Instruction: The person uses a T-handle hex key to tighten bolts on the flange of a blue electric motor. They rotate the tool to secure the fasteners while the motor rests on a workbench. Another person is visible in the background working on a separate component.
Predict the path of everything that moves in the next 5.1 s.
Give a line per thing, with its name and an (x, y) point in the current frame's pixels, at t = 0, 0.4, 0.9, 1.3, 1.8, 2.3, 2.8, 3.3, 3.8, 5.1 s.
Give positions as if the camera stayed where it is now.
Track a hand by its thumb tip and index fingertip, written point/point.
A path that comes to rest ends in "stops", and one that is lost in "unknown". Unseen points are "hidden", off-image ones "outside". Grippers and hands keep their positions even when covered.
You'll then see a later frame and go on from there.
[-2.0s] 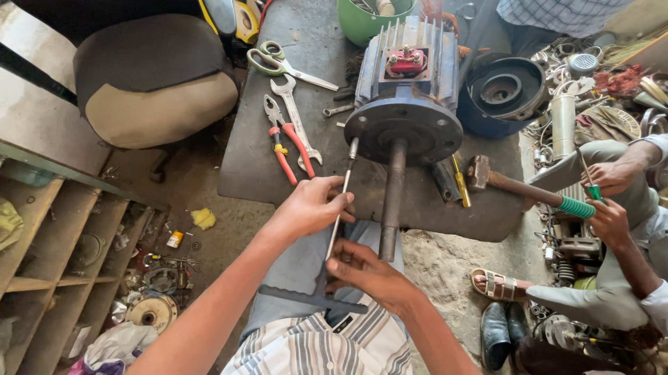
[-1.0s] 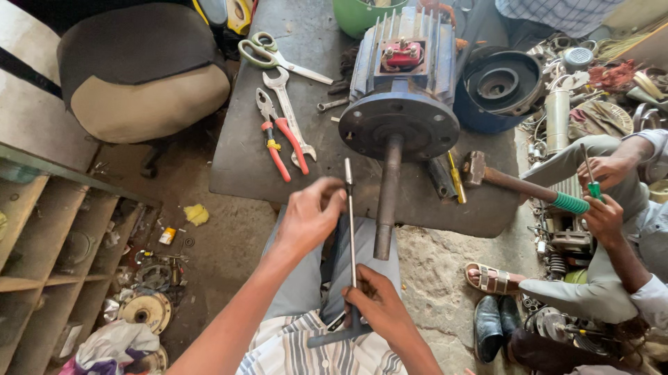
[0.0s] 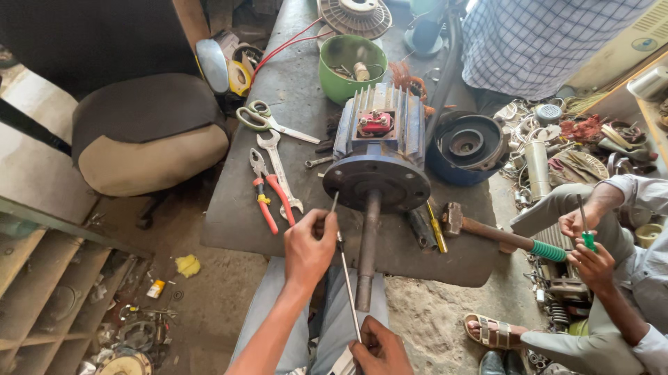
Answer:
T-handle socket wrench: (350, 297) (355, 310) (352, 329) (389, 317) (398, 289) (401, 287) (394, 286) (392, 285) (377, 280) (371, 298)
long metal bolt: (334, 203) (452, 178) (453, 155) (453, 142) (453, 130) stops
left hand: (334, 212)/(331, 219) (447, 190)/(431, 187) (461, 155)/(463, 149) (400, 119)/(386, 134) (388, 254)/(388, 253) (397, 248)/(394, 243) (395, 245)/(387, 239) (393, 244)/(385, 239) (382, 241)/(373, 245) (374, 223)/(383, 234)
right hand: (354, 342)/(364, 346) (355, 335)/(369, 341) (373, 335)/(386, 327) (410, 370)/(407, 332) (404, 333)/(409, 315) (406, 326)/(410, 310) (395, 322)/(397, 306) (392, 321)/(395, 305) (374, 317)/(374, 297) (364, 320)/(369, 302)

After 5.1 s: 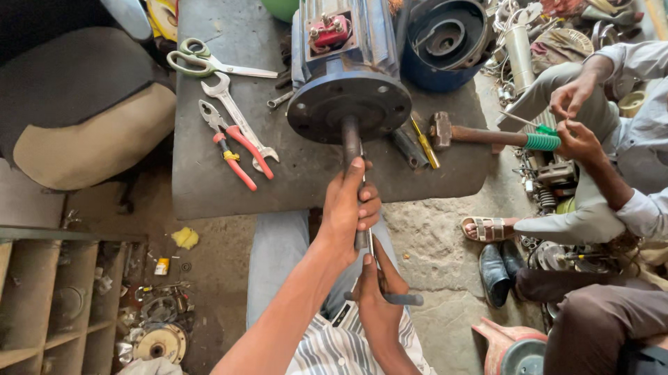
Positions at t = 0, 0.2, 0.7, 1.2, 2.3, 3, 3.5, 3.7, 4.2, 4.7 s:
T-handle socket wrench: (371, 237) (372, 237) (376, 222) (368, 236) (388, 213) (389, 218) (389, 216) (397, 217) (395, 215) (388, 215)
blue electric motor: (345, 73) (345, 72) (335, 69) (329, 70) (340, 74) stops
left hand: (357, 161)/(370, 171) (358, 159)/(369, 173) (354, 157)/(365, 171) (361, 144)/(367, 165) (385, 277)/(367, 295) (414, 294)/(421, 278) (404, 283)/(431, 251) (387, 264)/(416, 239) (415, 244)/(406, 247) (403, 243)/(400, 224)
right hand: (368, 261)/(369, 241) (369, 259)/(371, 238) (373, 256)/(377, 230) (380, 272)/(387, 226) (420, 291)/(435, 243) (383, 309)/(396, 287) (428, 289)/(433, 295) (425, 290)/(438, 286) (414, 301)/(422, 287) (438, 237)/(436, 226)

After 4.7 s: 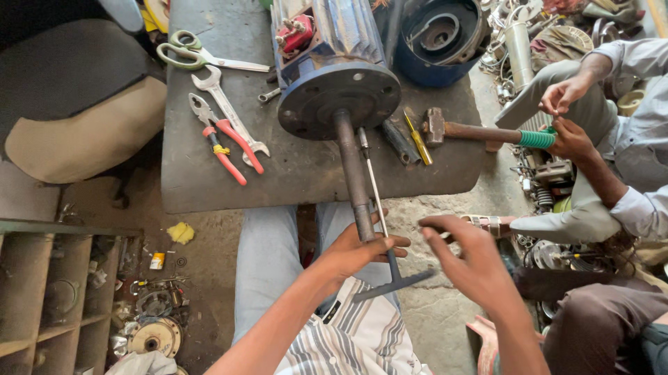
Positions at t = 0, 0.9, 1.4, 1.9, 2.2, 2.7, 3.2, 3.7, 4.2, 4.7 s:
T-handle socket wrench: (379, 210) (373, 206) (375, 206) (378, 207) (377, 207) (375, 210) (372, 210) (370, 212) (382, 225) (349, 236)
left hand: (393, 239)/(391, 220) (386, 250)/(380, 214) (390, 245)/(371, 214) (383, 237)/(377, 207) (384, 238)/(369, 208) (382, 234)/(381, 212) (382, 239)/(379, 210) (388, 245)/(379, 205) (396, 260)/(388, 240) (349, 258)/(356, 229)
right hand: (427, 233)/(426, 222) (373, 220)/(369, 217) (372, 220)/(375, 216) (377, 213)/(368, 206) (375, 216)/(375, 208) (371, 210)/(369, 205) (371, 213)/(365, 207) (372, 206)/(365, 203) (375, 226)/(371, 223) (355, 218)/(353, 227)

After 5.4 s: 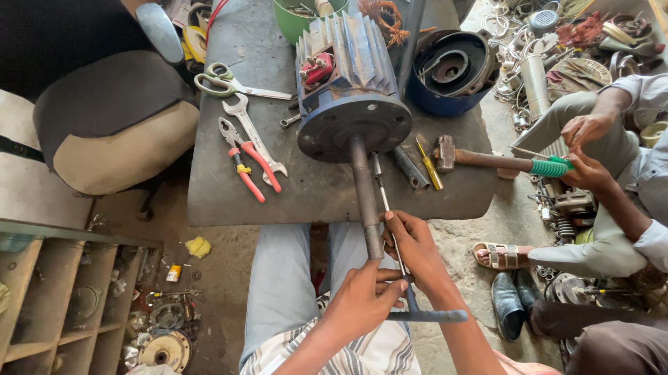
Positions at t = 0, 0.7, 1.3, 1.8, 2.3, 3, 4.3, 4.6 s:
T-handle socket wrench: (394, 237) (391, 232) (394, 228) (393, 230) (389, 230) (394, 229) (198, 218) (182, 144)
left hand: (402, 282)/(391, 266) (407, 275)/(383, 241) (405, 274)/(392, 240) (406, 267)/(399, 247) (405, 259)/(389, 234) (407, 257)/(396, 241) (199, 235)/(196, 221) (197, 152)/(184, 144)
right hand: (387, 213)/(377, 224) (383, 212)/(378, 223) (391, 217)/(387, 221) (380, 223)/(387, 228) (378, 227)/(385, 227) (379, 231)/(383, 228) (378, 192)/(382, 183) (371, 162)/(376, 161)

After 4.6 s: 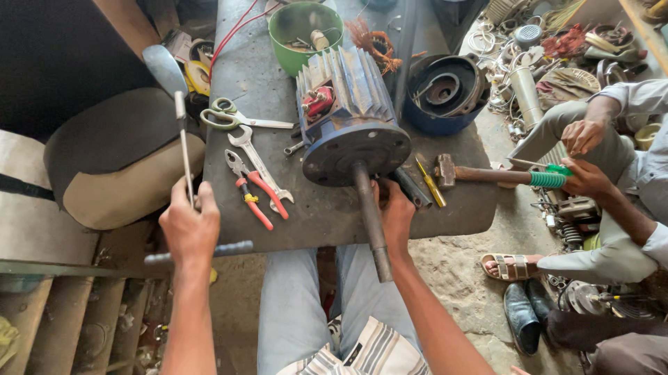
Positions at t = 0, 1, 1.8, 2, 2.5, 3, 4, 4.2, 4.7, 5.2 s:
T-handle socket wrench: (189, 179) (220, 158) (220, 158) (221, 160) (221, 162) stops
long metal bolt: (377, 180) hidden (392, 202) (444, 193) (421, 97) (429, 87) hidden hidden hidden hidden
left hand: (204, 186)/(191, 179) (235, 172)/(227, 174) (234, 172)/(226, 174) (234, 173)/(225, 175) (234, 174)/(225, 177) (235, 175)/(226, 179) (238, 173)/(228, 171) stops
right hand: (374, 183)/(379, 181) (375, 174)/(382, 178) (394, 214)/(400, 216) (442, 205)/(447, 205) (426, 101)/(437, 92) (429, 94)/(440, 84) (457, 262)/(469, 245) (448, 209)/(475, 187) (439, 198)/(455, 173) (439, 196)/(458, 179)

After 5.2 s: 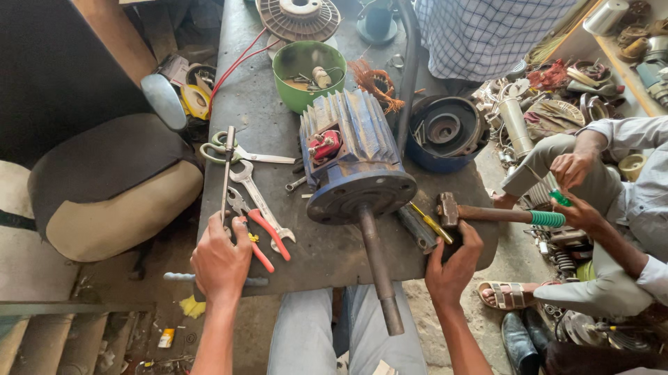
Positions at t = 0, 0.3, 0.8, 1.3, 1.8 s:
right hand: (441, 240)/(460, 224) (437, 237)/(449, 232) stops

